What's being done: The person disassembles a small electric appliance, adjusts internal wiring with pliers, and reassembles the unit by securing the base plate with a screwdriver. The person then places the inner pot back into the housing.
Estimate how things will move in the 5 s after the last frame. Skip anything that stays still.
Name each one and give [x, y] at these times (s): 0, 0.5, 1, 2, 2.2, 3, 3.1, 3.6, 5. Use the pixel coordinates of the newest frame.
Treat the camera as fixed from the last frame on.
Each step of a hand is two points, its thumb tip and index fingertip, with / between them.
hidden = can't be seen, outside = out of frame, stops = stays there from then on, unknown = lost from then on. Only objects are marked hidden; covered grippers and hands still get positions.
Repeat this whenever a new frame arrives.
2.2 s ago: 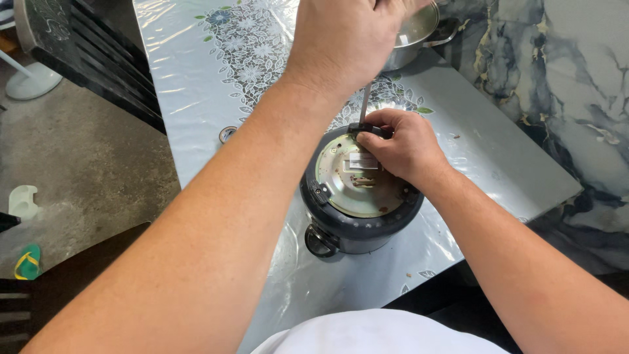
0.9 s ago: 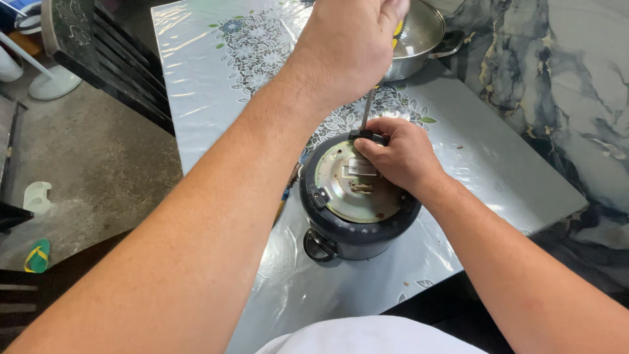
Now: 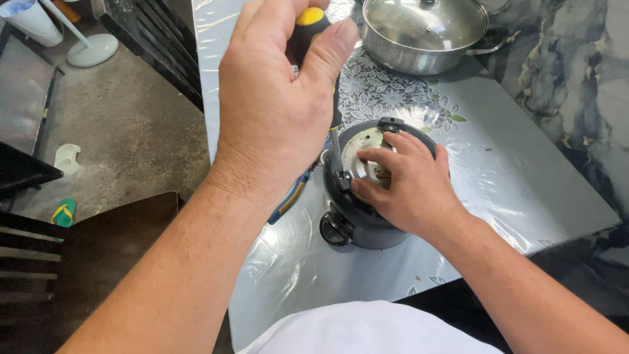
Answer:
small black rice cooker housing: [375, 187] [377, 186] [380, 184] [382, 189] [383, 190] [388, 193] stops
black and yellow screwdriver: [324, 84] [341, 84] [350, 86] [339, 101] [326, 103] [357, 101] [373, 104] hidden [337, 81]
left hand: [349, 25]/[325, 5] [390, 62]/[358, 12] [387, 38]/[379, 5] [375, 47]/[373, 20] [353, 38]/[361, 48] [393, 6]/[399, 56] [407, 24]/[405, 72] [401, 10]/[404, 52] [376, 39]/[362, 41]
right hand: [356, 189]/[363, 158] [355, 188]/[361, 156] [358, 186]/[348, 168] [353, 193]/[344, 176] [339, 200]/[341, 182] [336, 197]/[345, 182] [336, 198]/[344, 182] [333, 199]/[343, 180] [329, 194]/[342, 177]

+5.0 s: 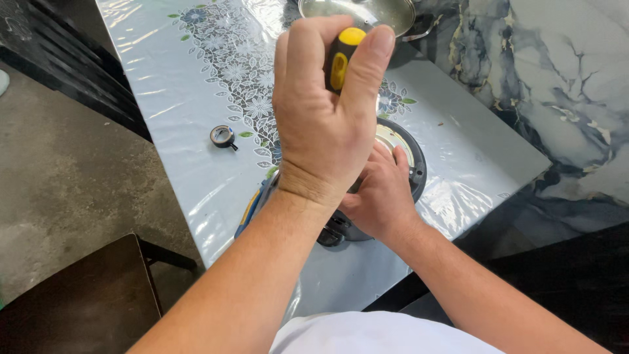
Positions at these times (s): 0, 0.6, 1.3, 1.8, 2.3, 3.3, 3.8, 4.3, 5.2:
black and yellow screwdriver: [342, 88] [330, 94] [358, 109] [344, 113] [342, 102] [388, 106] [358, 85] [351, 114] [343, 129]
small dark screw: [440, 124] [440, 124] [440, 124] [440, 124] [440, 124] hidden hidden [435, 147] [430, 160]
left hand: [380, 48]/[356, 49] [370, 20]/[364, 60] [368, 17]/[381, 42] [380, 49]/[375, 65] [391, 15]/[358, 29] [400, 101]/[366, 111] [343, 48]/[323, 63] [316, 62]/[304, 79] [305, 75]/[301, 94]
right hand: [323, 195]/[332, 176] [326, 195]/[328, 176] [326, 195]/[328, 179] [322, 194]/[326, 177] [365, 174]/[366, 150] [449, 137]/[440, 131] [442, 123]/[438, 124] [449, 154]/[440, 149] [442, 168]/[434, 161]

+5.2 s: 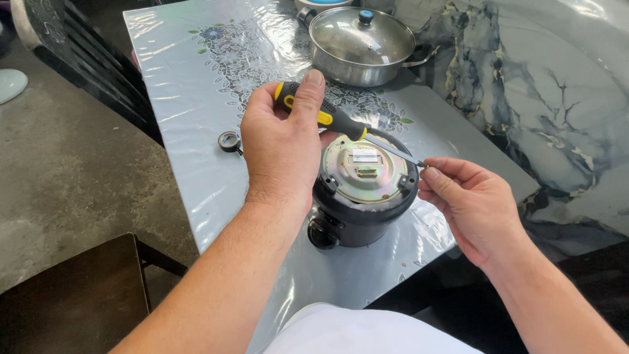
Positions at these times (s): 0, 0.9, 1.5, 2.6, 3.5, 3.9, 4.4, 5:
black and yellow screwdriver: [344, 124] [382, 97] [422, 99] [450, 103] [463, 110] [459, 107] hidden hidden
left hand: [314, 73]/[308, 92] [413, 49]/[369, 57] [484, 76]/[436, 55] [514, 74]/[491, 45] [528, 87]/[505, 44] [527, 77]/[508, 43] [511, 32]/[502, 60] [531, 35]/[515, 80]
right hand: [433, 171]/[425, 166] [429, 193]/[412, 169] [424, 196]/[409, 175] [414, 161]/[409, 160] [410, 167]/[405, 161] [408, 168]/[409, 164] [414, 170]/[421, 171] [420, 172]/[421, 171]

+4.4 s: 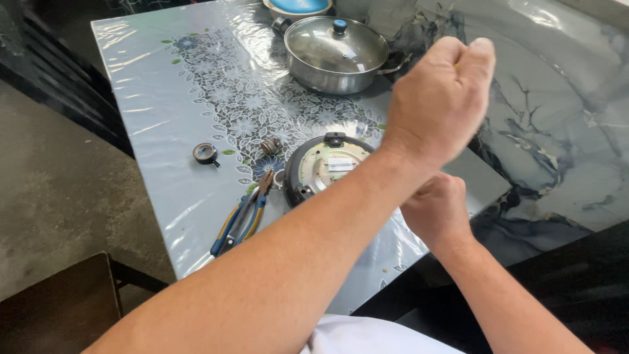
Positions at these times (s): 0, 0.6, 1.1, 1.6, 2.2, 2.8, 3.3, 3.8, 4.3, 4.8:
black and yellow screwdriver: hidden hidden hidden [447, 143] hidden hidden [457, 133] [459, 134] [462, 135] [441, 124]
left hand: [477, 50]/[470, 76] [496, 53]/[483, 96] [515, 48]/[496, 104] [522, 72]/[498, 114] [498, 49]/[491, 67] [517, 56]/[508, 102] [526, 47]/[511, 95] [523, 77]/[496, 121] [541, 56]/[515, 86] [477, 51]/[476, 72]
right hand: [393, 181]/[400, 182] [398, 183]/[399, 182] [395, 180]/[396, 179] [393, 184]/[391, 183] [401, 182]/[399, 182] [398, 187]/[406, 187] [406, 182]/[405, 180] [402, 183]/[406, 180] [408, 179]/[399, 170] [400, 176]/[399, 171]

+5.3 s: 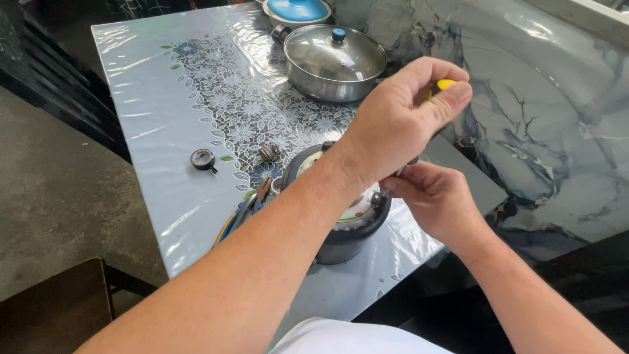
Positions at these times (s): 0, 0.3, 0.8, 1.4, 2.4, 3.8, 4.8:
small black rice cooker housing: [336, 205] [338, 205] [338, 203] [336, 203] [340, 201] [342, 201] [358, 191]
black and yellow screwdriver: [420, 138] [427, 145] [422, 142] [421, 139] [427, 133] [249, 155] [270, 153]
left hand: [482, 98]/[471, 75] [480, 99]/[483, 77] [469, 102]/[478, 77] [465, 129]/[462, 78] [487, 113]/[459, 72] [259, 169]/[239, 173] [326, 163]/[312, 153]
right hand: [391, 183]/[383, 175] [391, 183]/[390, 179] [390, 185]/[385, 178] [389, 186]/[392, 181] [388, 181]/[392, 178] [384, 194]/[401, 194] [403, 167]/[384, 189]

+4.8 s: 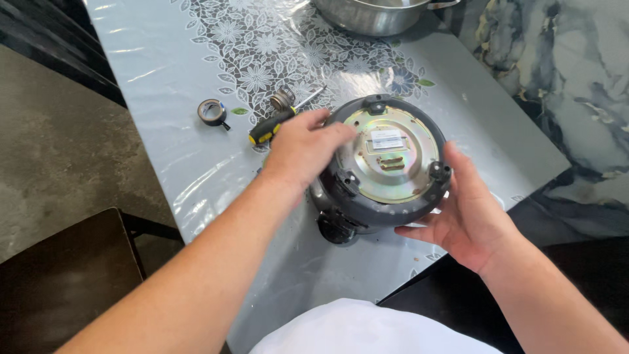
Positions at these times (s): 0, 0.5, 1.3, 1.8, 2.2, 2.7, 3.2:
small black rice cooker housing: [380, 169] [384, 168] [394, 153] [372, 166] [370, 185] [382, 170] [383, 168]
left hand: [343, 132]/[325, 115] [351, 129]/[335, 114] [324, 114]/[337, 122] [320, 148]/[315, 122] [326, 166]/[308, 151] [350, 194]/[356, 182] [362, 185]/[360, 178]
right hand: [445, 146]/[412, 166] [423, 160]/[409, 172] [475, 142]/[427, 167] [437, 188]/[430, 160] [425, 198]/[415, 187] [434, 186]/[436, 159] [437, 180]/[442, 160]

